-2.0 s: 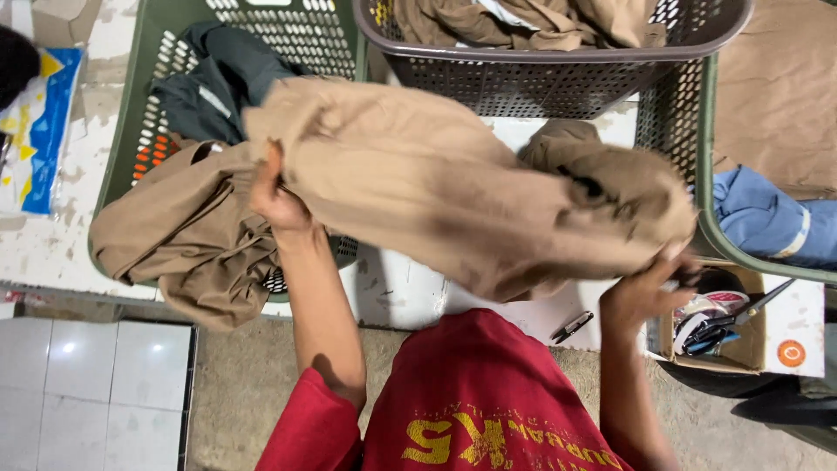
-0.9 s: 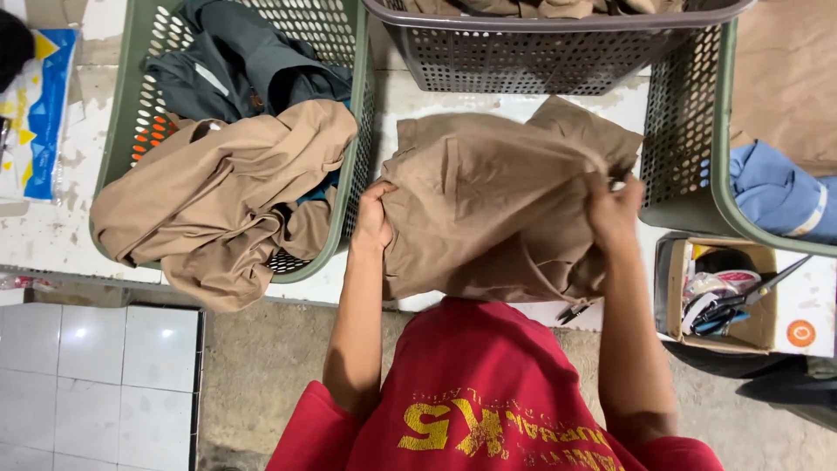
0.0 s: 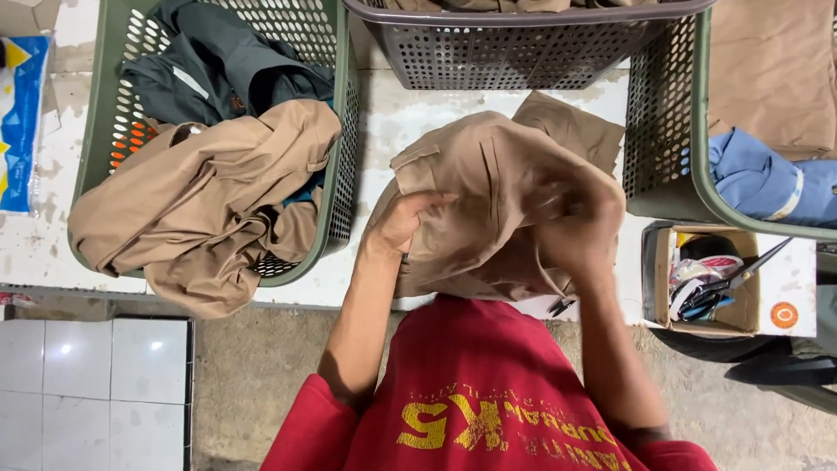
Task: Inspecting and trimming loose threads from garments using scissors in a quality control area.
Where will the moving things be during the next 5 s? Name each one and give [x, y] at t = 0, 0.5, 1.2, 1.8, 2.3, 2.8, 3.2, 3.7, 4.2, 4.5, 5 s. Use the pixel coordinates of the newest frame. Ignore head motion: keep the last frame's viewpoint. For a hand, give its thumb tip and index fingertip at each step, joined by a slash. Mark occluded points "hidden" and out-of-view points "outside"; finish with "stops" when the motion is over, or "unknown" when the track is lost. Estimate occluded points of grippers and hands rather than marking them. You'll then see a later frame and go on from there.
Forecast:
khaki trousers: [500, 203] [490, 202] [499, 197] [505, 190] stops
black thread snips: [597, 184] [515, 207] [563, 236] [556, 262] [579, 246] [542, 237] [550, 231] stops
left hand: [444, 202]/[453, 185] [419, 208]/[422, 181] [488, 233]/[480, 180] [491, 223]/[484, 186] [491, 215]/[482, 175] [480, 207]/[473, 172] [484, 213]/[475, 174] [481, 213]/[471, 168] [490, 219]/[478, 173] stops
right hand: [529, 190]/[537, 178] [496, 205]/[499, 199] [518, 205]/[514, 209] [507, 214]/[506, 200] [534, 202]/[530, 212] [530, 235]/[536, 212] [529, 227]/[532, 215] stops

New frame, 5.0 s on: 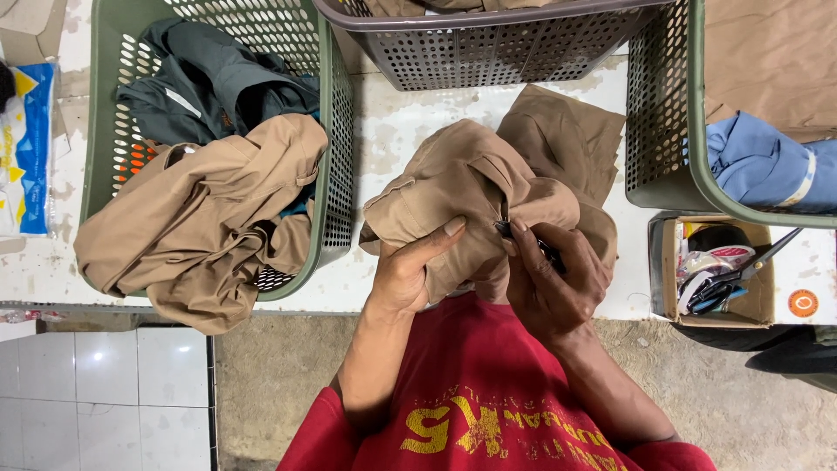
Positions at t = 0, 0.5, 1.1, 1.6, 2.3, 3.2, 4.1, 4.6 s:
khaki trousers: [488, 195] [488, 196] [491, 198] [490, 206] [474, 205] [469, 207] [471, 213] [470, 216]
black thread snips: [531, 241] [534, 242] [537, 250] [600, 246] [532, 232] [519, 168] [528, 193] [489, 175]
left hand: [466, 228]/[457, 183] [469, 228]/[460, 182] [476, 232]/[466, 189] [422, 208]/[428, 188] [430, 199]/[425, 157] [470, 214]/[445, 160] [433, 202]/[432, 134] [432, 179]/[433, 139]
right hand: [511, 236]/[508, 227] [515, 233]/[508, 227] [490, 224]/[503, 213] [557, 210]/[560, 243] [468, 214]/[467, 202] [469, 175]/[467, 180] [464, 208]/[451, 185] [446, 174]/[445, 179]

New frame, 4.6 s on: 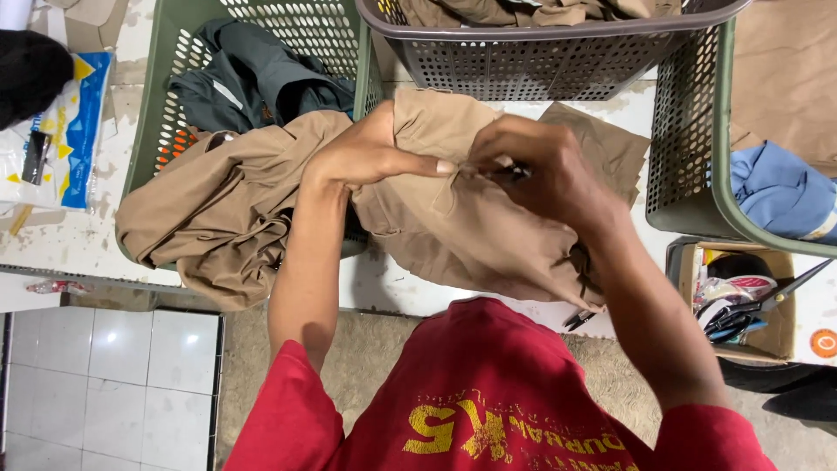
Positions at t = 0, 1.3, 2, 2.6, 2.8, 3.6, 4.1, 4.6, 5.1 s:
khaki trousers: [490, 209] [487, 200] [487, 196] [489, 198] [475, 201] [489, 190] [481, 178] [486, 176] [479, 198]
black thread snips: [513, 171] [455, 224] [462, 252] [469, 241] [471, 232] [498, 274] [516, 198] [517, 191] [493, 216]
left hand: [457, 172]/[461, 135] [403, 183]/[398, 172] [416, 183]/[416, 185] [418, 200]/[405, 208] [437, 200]/[427, 206] [447, 214]/[437, 214] [452, 208]/[467, 183] [456, 203]/[475, 180] [437, 179]/[467, 166]
right hand: [471, 168]/[470, 172] [472, 213]/[459, 208] [450, 253]/[458, 218] [473, 232]/[464, 217] [471, 231]/[450, 212] [467, 245]/[456, 246] [465, 260]/[462, 237] [466, 255]/[468, 237] [456, 230]/[457, 209]

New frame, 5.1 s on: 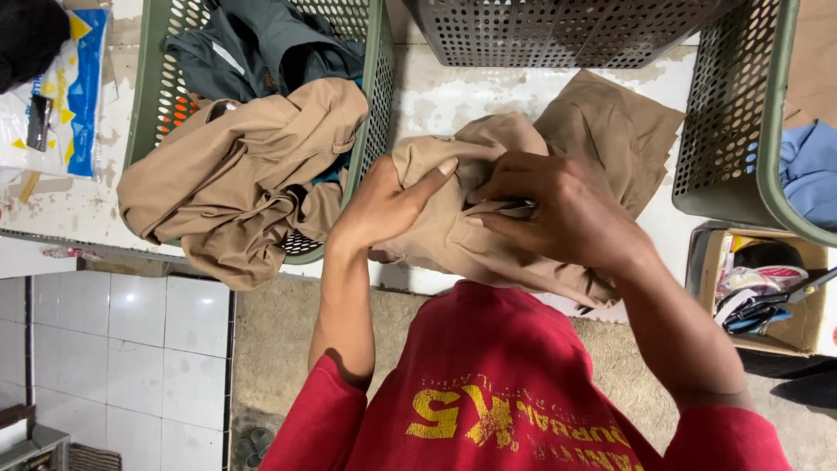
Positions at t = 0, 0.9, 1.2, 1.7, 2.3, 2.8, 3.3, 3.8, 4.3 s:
khaki trousers: [504, 190] [511, 212] [509, 208] [509, 208] [504, 205] [499, 203] [497, 204] [488, 211] [507, 219]
black thread snips: [518, 209] [584, 150] [579, 141] [582, 151] [578, 191] [595, 155] [561, 204] [503, 210] [555, 158]
left hand: [457, 168]/[492, 154] [453, 202]/[481, 171] [462, 254]/[479, 172] [461, 252]/[486, 215] [437, 148]/[450, 102] [424, 149]/[435, 96] [450, 187]/[458, 136] [445, 184]/[453, 145] [455, 183]/[453, 182]
right hand: [477, 223]/[478, 201] [522, 164]/[549, 170] [513, 125]/[540, 139] [511, 139]/[528, 142] [538, 166]/[531, 154] [556, 127]/[551, 130] [511, 175]/[517, 148] [487, 162]/[480, 165] [490, 160]/[487, 172]

